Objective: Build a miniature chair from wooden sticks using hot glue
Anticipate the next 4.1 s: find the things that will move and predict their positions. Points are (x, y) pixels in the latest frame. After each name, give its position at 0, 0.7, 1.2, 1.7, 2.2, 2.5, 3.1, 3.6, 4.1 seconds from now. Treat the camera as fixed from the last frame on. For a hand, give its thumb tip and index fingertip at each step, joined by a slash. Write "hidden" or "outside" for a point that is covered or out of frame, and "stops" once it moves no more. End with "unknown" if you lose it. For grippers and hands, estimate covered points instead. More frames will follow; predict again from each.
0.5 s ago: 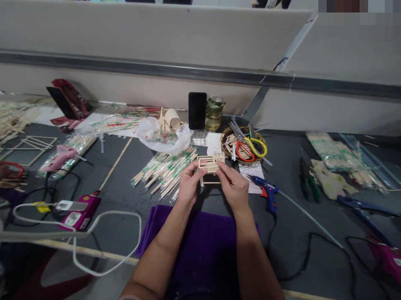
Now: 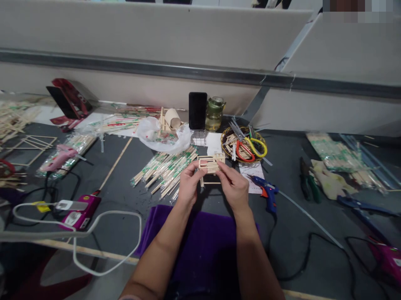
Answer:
miniature wooden stick chair: (211, 168) (214, 161) (210, 159) stops
right hand: (218, 172)/(215, 163) (219, 170)/(220, 163) (217, 170)/(218, 166) (214, 169)/(219, 170) (215, 168)/(220, 170) (215, 169)/(220, 170) (214, 169)/(220, 170) (214, 169)/(219, 171) (215, 172)/(215, 164)

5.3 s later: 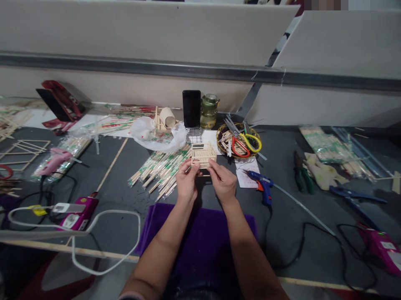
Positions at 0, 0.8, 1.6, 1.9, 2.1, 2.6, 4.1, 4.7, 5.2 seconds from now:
left hand: (200, 162)/(197, 162) (199, 162)/(194, 158) (198, 162)/(195, 157) (201, 156)/(200, 157) (209, 153)/(204, 152) (209, 155)/(205, 155) (199, 151)/(198, 150) (203, 151)/(198, 152) (209, 155)/(203, 156)
right hand: (210, 168)/(207, 160) (232, 163)/(230, 162) (206, 158)/(202, 158) (209, 156)/(206, 156) (213, 154)/(210, 155) (214, 156)/(211, 156) (213, 159)/(214, 151) (207, 164)/(207, 152) (216, 156)/(214, 159)

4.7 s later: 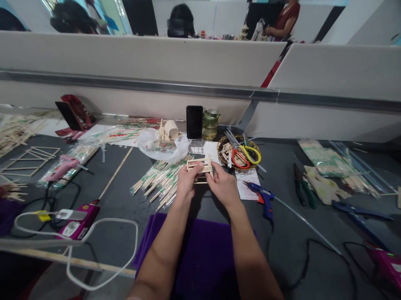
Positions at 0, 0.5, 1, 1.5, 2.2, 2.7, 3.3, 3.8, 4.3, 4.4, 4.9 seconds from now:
right hand: (209, 174)/(208, 163) (217, 167)/(215, 170) stops

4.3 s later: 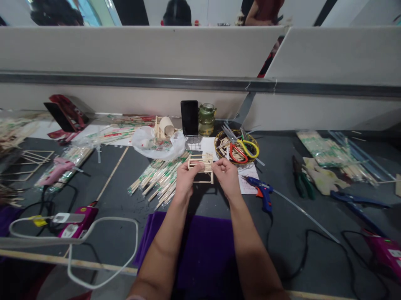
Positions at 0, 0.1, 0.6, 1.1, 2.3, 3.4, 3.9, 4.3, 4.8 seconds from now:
miniature wooden stick chair: (201, 167) (201, 168) (201, 167) (202, 167) (206, 168) (200, 162) (200, 162) (202, 161) (208, 163)
right hand: (211, 164)/(214, 169) (212, 164)/(214, 169) (211, 165)/(214, 169) (212, 163)/(213, 168) (218, 165)/(214, 166) (209, 165)/(204, 166) (208, 168)/(203, 167) (207, 168)/(205, 171) (214, 165)/(215, 169)

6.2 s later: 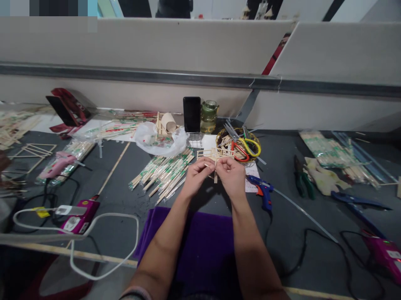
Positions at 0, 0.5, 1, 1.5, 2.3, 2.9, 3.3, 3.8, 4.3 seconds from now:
miniature wooden stick chair: (216, 162) (214, 165) (209, 163) (203, 163) (196, 170) (201, 165) (206, 165) stops
short wooden stick: hidden (208, 166) (195, 162) (191, 161) (192, 163) (193, 168) (207, 160) stops
left hand: (215, 166)/(216, 172) (209, 163)/(210, 168) (194, 156)/(194, 161) (187, 154)/(187, 160) (187, 156)/(186, 159) (188, 152)/(194, 156) (200, 157)/(193, 148) (202, 158)/(201, 155) (203, 159)/(200, 155)
right hand: (217, 164)/(217, 167) (224, 161)/(225, 163) (272, 159)/(272, 169) (276, 153)/(279, 161) (158, 120)/(162, 128) (196, 164)/(193, 164) (220, 162)/(218, 163) (219, 163)/(215, 163) (214, 160)/(211, 159)

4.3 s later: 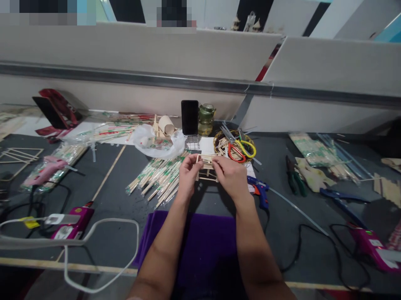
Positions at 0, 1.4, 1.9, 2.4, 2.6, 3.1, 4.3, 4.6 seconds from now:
blue hot glue gun: (261, 190) hidden hidden (262, 186) (260, 186) (270, 184) (249, 157) (245, 158)
short wooden stick: (206, 160) (208, 164) (194, 157) (197, 156) (204, 159) (206, 159) (198, 156) (198, 157)
left hand: (203, 160)/(200, 156) (208, 165)/(211, 166) (195, 158)/(195, 161) (195, 159)/(197, 160) (199, 162)/(201, 163) (204, 164)/(205, 162) (195, 160)/(198, 157) (196, 161)/(199, 158)
right hand: (214, 161)/(211, 161) (253, 166)/(241, 165) (237, 151)/(236, 146) (260, 192)/(263, 193) (257, 193)/(261, 193) (263, 189)/(262, 187) (236, 166)/(234, 165) (234, 166)/(233, 167)

